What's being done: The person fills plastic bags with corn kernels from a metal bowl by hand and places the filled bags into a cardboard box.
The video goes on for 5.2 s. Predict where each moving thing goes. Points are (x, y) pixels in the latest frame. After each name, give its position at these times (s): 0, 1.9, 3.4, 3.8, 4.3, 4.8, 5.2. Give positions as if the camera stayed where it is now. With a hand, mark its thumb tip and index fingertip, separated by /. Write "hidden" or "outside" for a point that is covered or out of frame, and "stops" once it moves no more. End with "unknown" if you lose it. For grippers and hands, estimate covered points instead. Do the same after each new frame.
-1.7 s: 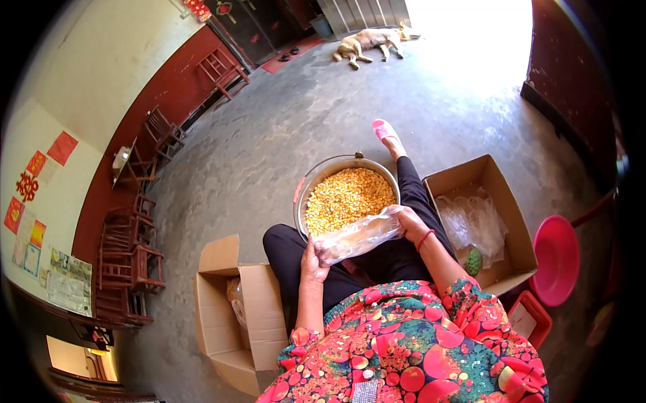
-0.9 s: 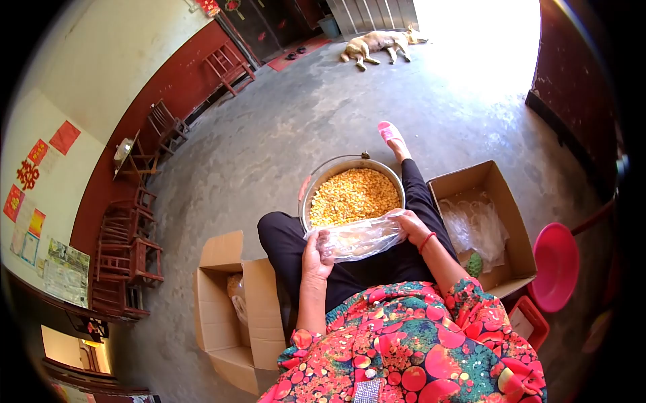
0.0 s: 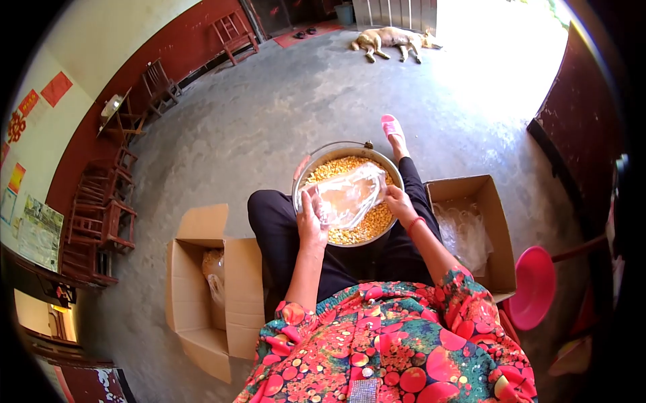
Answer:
clear plastic bag: (349, 195) (351, 203) (338, 182) (332, 185) stops
left hand: (303, 193)/(315, 189) (318, 210)/(322, 206) (312, 191)/(322, 192) (320, 202)/(319, 197) (319, 203)/(319, 201) (312, 207)/(321, 204) (314, 208)/(323, 206)
right hand: (384, 199)/(381, 193) (374, 199)/(373, 201) (347, 196)/(348, 171) (364, 196)/(367, 199) (363, 229)/(364, 221) (359, 195)/(356, 195) (347, 183)/(343, 185)

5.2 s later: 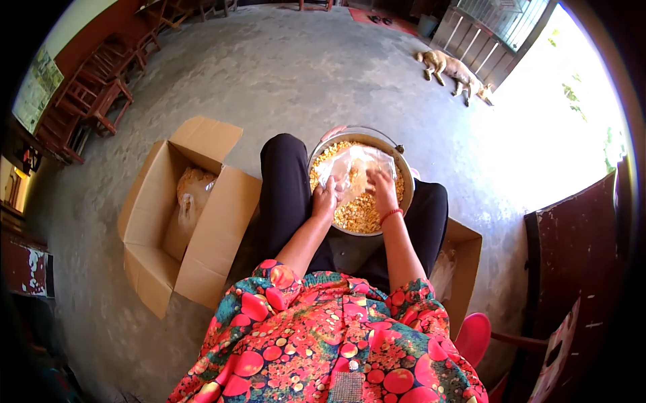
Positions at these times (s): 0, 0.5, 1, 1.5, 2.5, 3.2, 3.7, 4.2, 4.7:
right hand: (374, 172)/(368, 171) (353, 222)/(351, 212) (365, 202)/(362, 202) (370, 175)/(363, 170) (351, 227)/(352, 220) (365, 192)/(362, 188) (361, 212)/(364, 208) (345, 225)/(347, 218) (364, 204)/(362, 203)

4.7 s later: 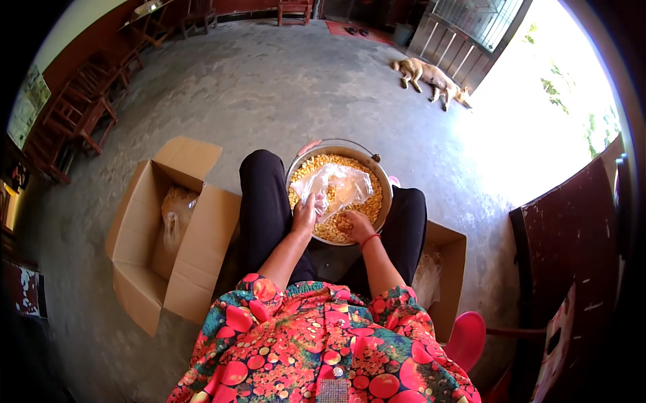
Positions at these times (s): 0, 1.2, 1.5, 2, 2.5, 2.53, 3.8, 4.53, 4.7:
right hand: (343, 214)/(341, 213) (335, 223)/(336, 218) (327, 236)/(327, 230) (343, 212)/(338, 214) (341, 202)/(340, 197) (339, 199)/(338, 194) (343, 216)/(341, 220) (341, 184)/(333, 183) (340, 202)/(336, 209)

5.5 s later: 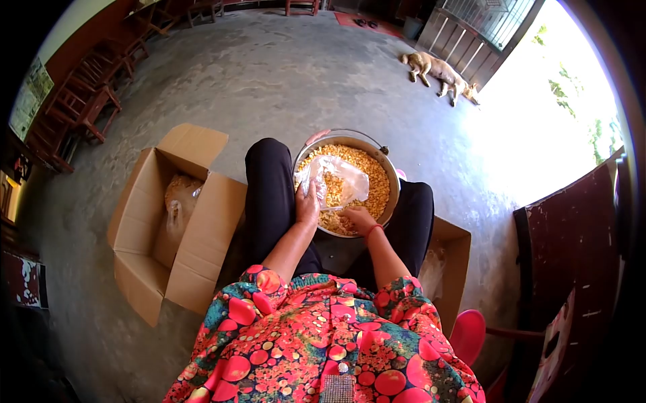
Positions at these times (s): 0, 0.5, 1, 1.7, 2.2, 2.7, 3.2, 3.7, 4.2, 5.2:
clear plastic bag: (335, 181) (338, 180) (337, 180) (338, 179) (336, 181) (336, 183) (362, 198) (352, 206) (352, 220) (351, 208)
left hand: (312, 180)/(318, 179) (319, 182)/(324, 183) (320, 185)/(323, 183) (324, 187)/(328, 185) (326, 190)/(329, 185) (322, 185)/(328, 186) (338, 193)/(347, 196) (322, 184)/(325, 175) (337, 212)/(330, 206) (327, 200)/(333, 193)
right hand: (342, 212)/(340, 213) (347, 206)/(343, 205) (342, 202)/(339, 206) (332, 227)/(334, 222) (349, 208)/(344, 207) (349, 193)/(351, 178) (391, 191)/(408, 174) (379, 197)/(385, 189) (372, 206)/(374, 206) (382, 188)/(382, 183)

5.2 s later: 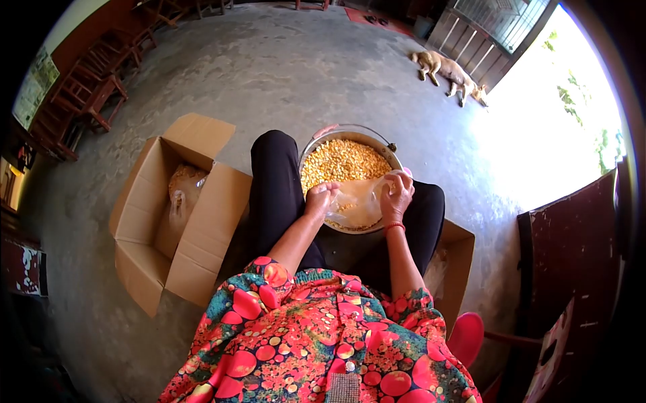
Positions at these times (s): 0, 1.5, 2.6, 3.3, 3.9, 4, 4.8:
clear plastic bag: (356, 204) (356, 212) (352, 214) (350, 211) (351, 217) stops
left hand: (332, 195)/(339, 188) (340, 201)/(346, 197) (344, 207)/(349, 200) (331, 199)/(335, 186) (340, 210)/(345, 203) (341, 212)/(345, 205) (333, 209)/(338, 201)
right hand: (389, 185)/(389, 180) (369, 189)/(365, 187) (364, 173)/(357, 178) (345, 205)/(339, 207) (363, 183)/(357, 187) (357, 179)/(350, 184) (364, 175)/(359, 174)

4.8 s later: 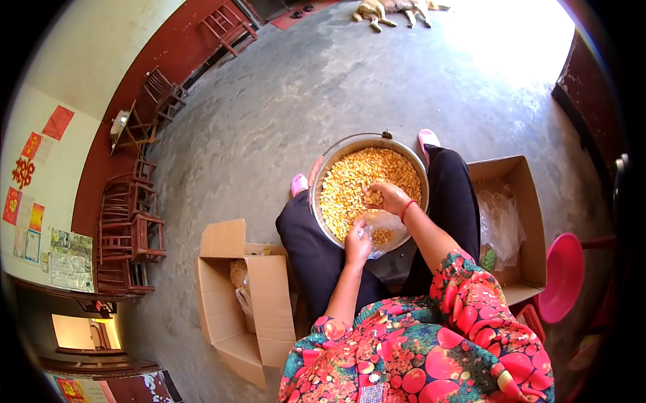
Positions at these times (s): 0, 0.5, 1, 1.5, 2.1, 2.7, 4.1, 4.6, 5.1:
left hand: (365, 234)/(366, 223) (361, 233)/(363, 217) (368, 234)/(372, 222) (368, 234)/(371, 223) (361, 234)/(366, 217) (372, 241)/(381, 232) (366, 234)/(373, 222) (374, 237)/(383, 229) (366, 235)/(372, 221)
right hand: (372, 187)/(368, 188) (366, 223)/(366, 228) (388, 183)/(385, 179) (367, 189)/(364, 191) (366, 223)/(363, 229) (372, 203)/(371, 201) (368, 193)/(363, 199) (361, 203)/(363, 202) (366, 188)/(361, 191)

